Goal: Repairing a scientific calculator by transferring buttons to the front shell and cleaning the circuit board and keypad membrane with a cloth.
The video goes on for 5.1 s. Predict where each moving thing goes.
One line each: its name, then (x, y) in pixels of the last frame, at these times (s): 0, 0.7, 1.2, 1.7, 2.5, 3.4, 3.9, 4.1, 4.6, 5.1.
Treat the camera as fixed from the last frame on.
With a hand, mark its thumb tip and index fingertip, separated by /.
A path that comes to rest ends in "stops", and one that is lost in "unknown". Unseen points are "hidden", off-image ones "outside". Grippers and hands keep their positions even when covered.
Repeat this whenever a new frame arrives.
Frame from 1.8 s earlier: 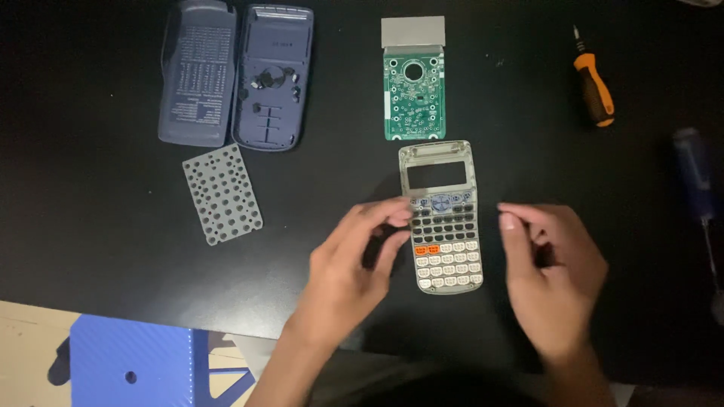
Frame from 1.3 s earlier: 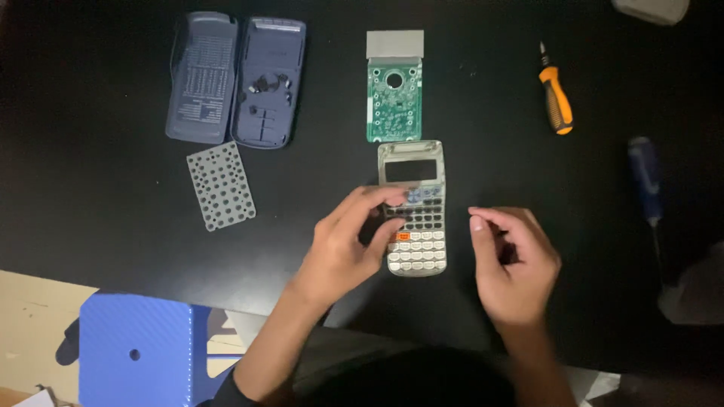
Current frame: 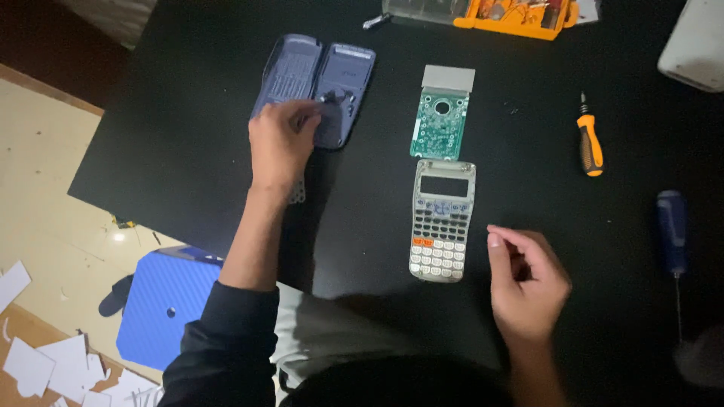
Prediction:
small black calculator button: (320, 106) (374, 172) (376, 189) (413, 207) (427, 212) hidden hidden hidden hidden hidden
left hand: (315, 119)/(322, 107) (369, 186)/(372, 167) (378, 199)/(365, 158) (411, 215)/(412, 189) (422, 219)/(422, 185) (424, 216)/(426, 187) (336, 147)/(336, 135) (338, 147)/(343, 137) (332, 123)/(341, 110) (329, 116)/(349, 107)

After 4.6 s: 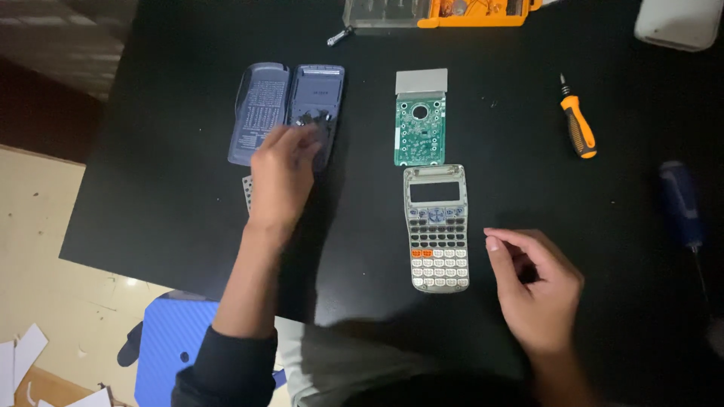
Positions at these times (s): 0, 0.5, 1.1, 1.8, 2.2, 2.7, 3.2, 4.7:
small black calculator button: hidden hidden hidden hidden (262, 118) (375, 193) (479, 261) (489, 268)
left hand: (310, 146)/(316, 131) (306, 140)/(325, 127) (313, 137)/(328, 126) (311, 139)/(320, 127) (261, 123)/(258, 114) (368, 189)/(367, 186) (470, 255)/(466, 249) (449, 273)/(478, 267)
right hand: (494, 239)/(487, 233) (493, 238)/(485, 235) (493, 241)/(485, 236) (519, 252)/(510, 249) unknown

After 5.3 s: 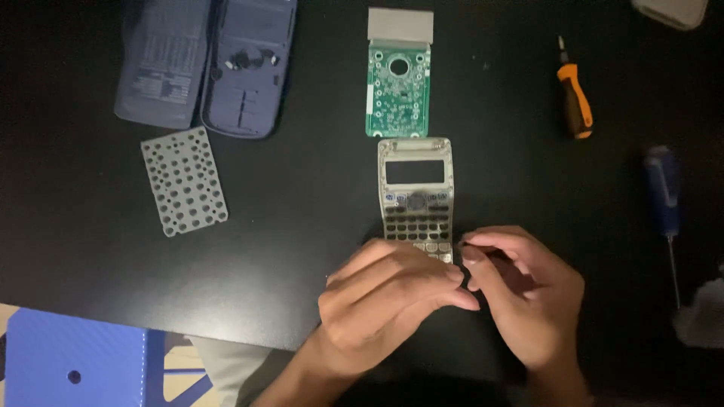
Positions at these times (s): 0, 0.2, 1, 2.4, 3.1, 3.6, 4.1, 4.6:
small black calculator button: (462, 244) (466, 230) (443, 228) hidden hidden hidden hidden hidden
left hand: (466, 290)/(465, 286) (480, 302)/(456, 280) (470, 289)/(471, 286) (481, 319)/(499, 319) (496, 322)/(510, 321) (475, 283)/(482, 274) (451, 258)/(435, 227) (442, 251)/(453, 232)
right hand: (470, 251)/(467, 241) (472, 236)/(465, 228) (442, 234)/(446, 226) (459, 226)/(459, 222) (448, 224)/(459, 236) (451, 226)/(467, 230) (451, 229)/(470, 228) (468, 267)/(485, 243)

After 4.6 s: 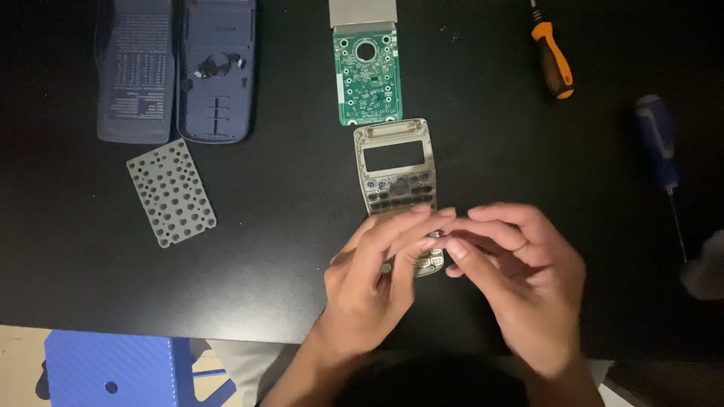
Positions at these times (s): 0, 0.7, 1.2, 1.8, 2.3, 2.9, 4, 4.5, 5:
small black calculator button: (438, 234) (438, 214) (412, 208) hidden hidden hidden hidden hidden hidden
small black calculator button: hidden hidden hidden hidden hidden hidden (372, 203) (422, 284) (436, 263)
left hand: (420, 233)/(424, 212) (328, 232)/(325, 208) (322, 222)/(316, 212) (321, 218)/(323, 207) (194, 94)/(151, 18) (187, 81)/(216, 58) (369, 208)/(371, 189) (418, 295)/(421, 276) (320, 234)/(304, 208)
right hand: (455, 245)/(471, 219) (447, 217)/(445, 210) (415, 214)/(414, 200) (422, 206)/(432, 184) (456, 192)/(453, 181) (455, 193)/(453, 182) (441, 224)/(444, 203) (426, 290)/(421, 276) (434, 267)/(439, 257)

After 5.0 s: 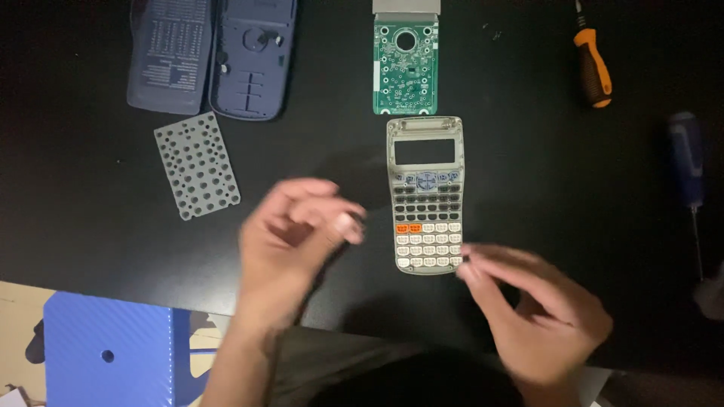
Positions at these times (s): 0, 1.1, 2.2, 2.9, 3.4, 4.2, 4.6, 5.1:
small black calculator button: (465, 259) (457, 195) hidden hidden hidden hidden hidden hidden
small black calculator button: (358, 220) (347, 198) (382, 229) (364, 216) (370, 217) hidden hidden (374, 222)
left hand: (351, 221)/(337, 193) (343, 201)/(327, 174) (376, 240)/(378, 233) (360, 222)/(356, 219) (368, 224)/(359, 217) (371, 273)/(402, 242) (374, 244)/(393, 228) (384, 232)/(380, 205)
right hand: (462, 264)/(470, 254) (461, 201)/(464, 190) (466, 251)/(448, 236) (424, 211)/(427, 196) (439, 207)/(444, 195) (398, 243)/(406, 226) (456, 225)/(434, 215) (422, 209)/(421, 198)

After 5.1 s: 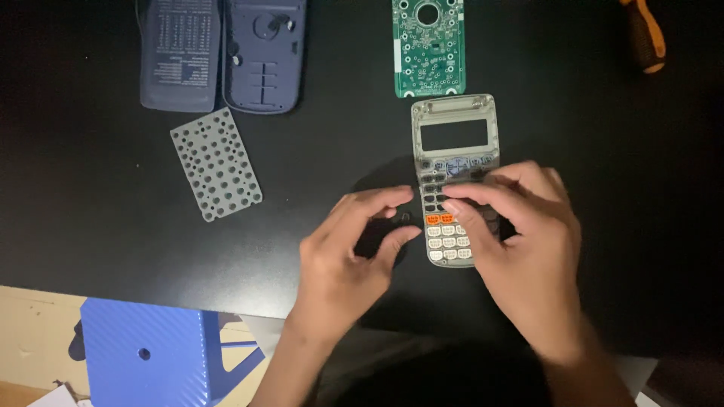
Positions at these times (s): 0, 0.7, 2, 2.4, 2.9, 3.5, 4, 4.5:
left hand: (414, 226)/(410, 198) (406, 225)/(406, 183) (434, 192)/(433, 157) (253, 67)/(258, 22) (251, 58)/(297, 22) (266, 24)/(294, 23) (277, 26)/(293, 14) (279, 23)/(298, 24)
right hand: (454, 199)/(452, 187) (481, 191)/(476, 181) (551, 188)/(548, 186) (548, 187)/(543, 182) stops

